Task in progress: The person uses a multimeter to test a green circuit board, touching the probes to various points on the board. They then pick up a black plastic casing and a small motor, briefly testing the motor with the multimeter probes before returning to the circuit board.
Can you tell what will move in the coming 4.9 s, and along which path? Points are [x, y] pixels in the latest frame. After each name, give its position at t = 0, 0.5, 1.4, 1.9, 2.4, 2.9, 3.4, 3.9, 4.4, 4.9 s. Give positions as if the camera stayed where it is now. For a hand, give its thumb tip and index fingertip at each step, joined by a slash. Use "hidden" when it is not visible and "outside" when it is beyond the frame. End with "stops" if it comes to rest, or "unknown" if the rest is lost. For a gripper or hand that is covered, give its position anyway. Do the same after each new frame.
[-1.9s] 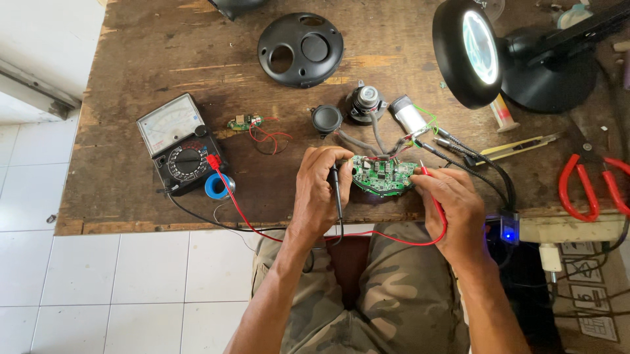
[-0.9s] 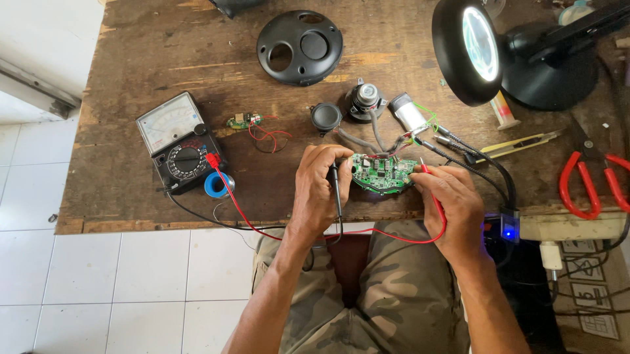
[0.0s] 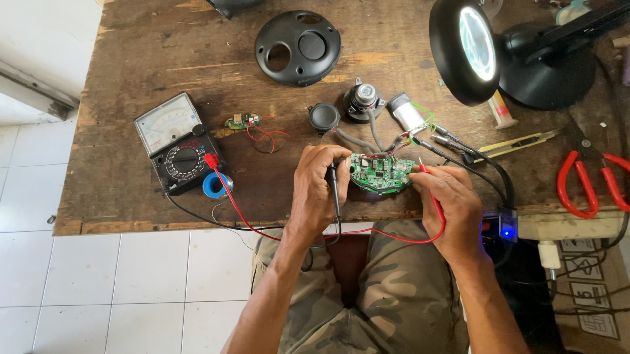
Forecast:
black multimeter probe: [334, 186] [333, 186] [331, 187] [332, 187] [331, 187] [332, 189] [283, 174] [277, 82] [282, 61] [259, 41]
left hand: [348, 159]/[351, 155] [348, 159]/[351, 155] [347, 157]/[352, 152] [346, 158]/[352, 153] [345, 158]/[351, 152] [344, 157]/[347, 147] [294, 141]/[296, 130] [285, 57]/[277, 43] [314, 54]/[267, 18] [301, 66]/[249, 11]

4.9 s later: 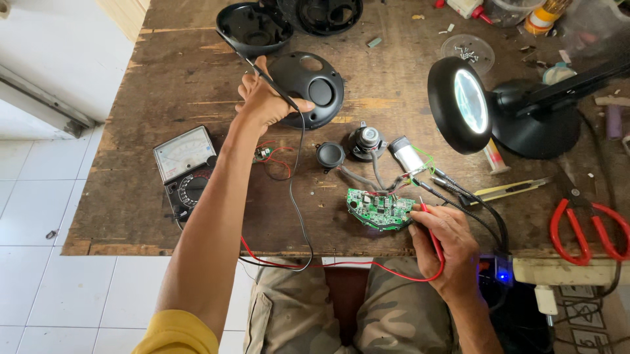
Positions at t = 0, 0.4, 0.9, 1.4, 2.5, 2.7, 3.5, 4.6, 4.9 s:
round black plastic casing with holes: [304, 89] [298, 94] [286, 85] [280, 105] [268, 127] stops
red multimeter probe: [432, 231] [433, 231] [431, 230] [431, 231] [430, 229] [431, 231] [375, 229] [374, 234] [374, 234]
black multimeter probe: [276, 87] [276, 112] [279, 124] [299, 136] [293, 145] stops
left hand: [312, 110]/[269, 60] [280, 120]/[260, 89] [264, 123]/[259, 107] [296, 130]/[281, 112] [296, 133]/[285, 122] [295, 131]/[290, 124] [296, 132]/[284, 123] stops
right hand: [413, 226]/[412, 216] [413, 227]/[411, 215] [408, 227]/[411, 214] [408, 226]/[411, 214] [408, 226]/[412, 213] [409, 226]/[411, 212] [366, 219]/[359, 214] [369, 224]/[360, 220] [369, 225]/[360, 220]

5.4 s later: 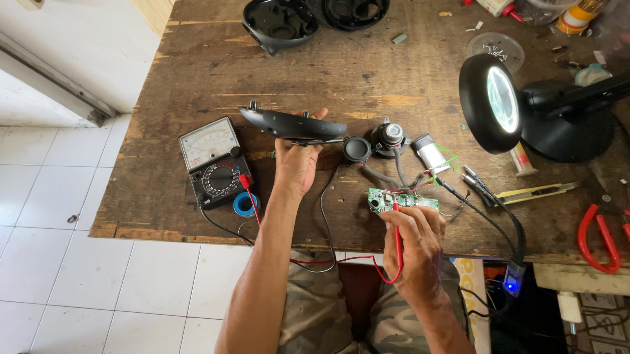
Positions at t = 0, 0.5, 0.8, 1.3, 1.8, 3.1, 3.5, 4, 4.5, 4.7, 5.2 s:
left hand: [318, 129]/[305, 116] [318, 131]/[306, 115] [318, 131]/[306, 115] [320, 129]/[306, 117] [318, 132]/[305, 116] [322, 136]/[324, 120] stops

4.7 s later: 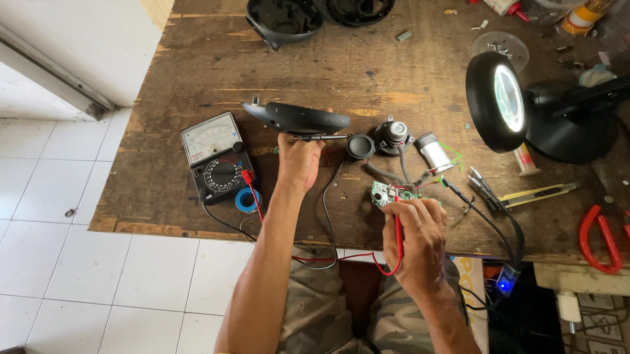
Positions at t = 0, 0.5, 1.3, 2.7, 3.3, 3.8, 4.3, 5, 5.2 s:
round black plastic casing with holes: [296, 117] [296, 117] [296, 114] [296, 115] [296, 115] [296, 115] [285, 87] [297, 93] [298, 95]
red multimeter probe: [398, 224] [398, 224] [403, 225] [434, 232] [433, 232] [435, 230] [463, 236] [469, 231] [468, 231]
black multimeter probe: [320, 137] [320, 137] [320, 137] [321, 137] [320, 137] [321, 136] [310, 130] [298, 126] [294, 133]
left hand: [326, 128]/[328, 118] [325, 130]/[329, 116] [326, 126]/[323, 120] [325, 131]/[326, 120] [324, 133]/[329, 123] [325, 130]/[325, 121] [311, 115]/[296, 115] [288, 126]/[260, 113] [308, 124]/[266, 96]
right hand: [392, 216]/[385, 212] [391, 216]/[385, 213] [392, 216]/[389, 213] [422, 224]/[418, 221] [423, 224]/[417, 222] [424, 224]/[420, 217] [449, 226]/[452, 218] [458, 220]/[460, 210] [458, 218]/[460, 209]

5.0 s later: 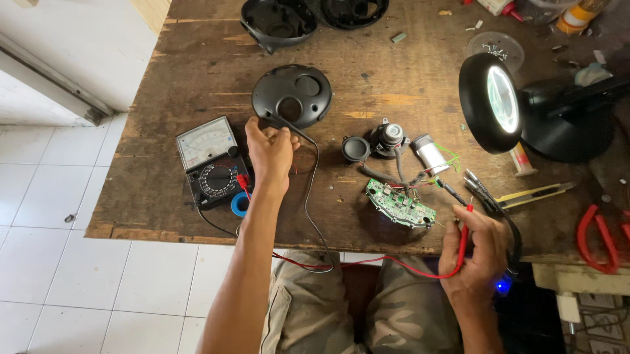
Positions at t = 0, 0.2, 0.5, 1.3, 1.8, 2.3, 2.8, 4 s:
round black plastic casing with holes: [291, 96] [292, 98] [292, 98] [292, 98] [292, 98] [292, 98] [292, 98] [353, 95]
red multimeter probe: [465, 232] [464, 232] [461, 231] [456, 231] [455, 230] [465, 229] [450, 198] [419, 131]
black multimeter probe: [293, 129] [289, 136] [281, 147] stops
small motor-like speaker driver with silver top: [390, 135] [390, 135] [394, 138] [395, 137] [401, 140] [403, 139] [400, 137] [402, 125]
left hand: [283, 129]/[255, 117] [302, 127]/[259, 100] [403, 135]/[387, 133] [399, 137]/[391, 132] [408, 145]/[399, 136] [406, 145]/[397, 137] [405, 139]/[396, 135] [351, 108]/[315, 88]
right hand: [454, 221]/[456, 211] [454, 219]/[456, 210] [450, 220]/[454, 211] [448, 219]/[451, 208] [450, 220]/[450, 207] [456, 218]/[458, 209] [430, 191]/[438, 177] [401, 131]/[409, 112]

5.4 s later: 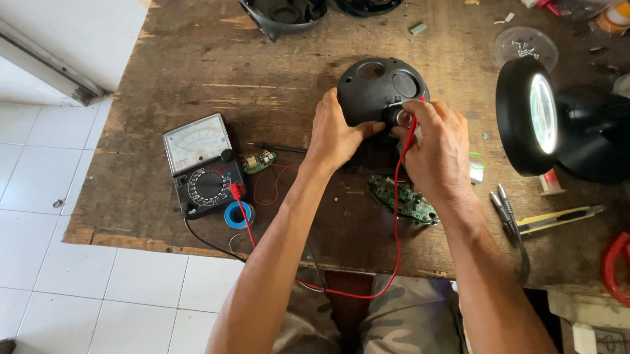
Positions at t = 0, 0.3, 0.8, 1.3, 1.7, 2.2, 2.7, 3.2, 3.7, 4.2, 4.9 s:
left hand: [383, 127]/[337, 90] [382, 126]/[337, 91] [381, 123]/[348, 82] [380, 122]/[348, 81] [380, 121]/[348, 81] [380, 121]/[348, 81] [378, 121]/[347, 81] [379, 122]/[348, 81] [379, 123]/[347, 82] [378, 121]/[347, 82] [349, 135]/[329, 102]

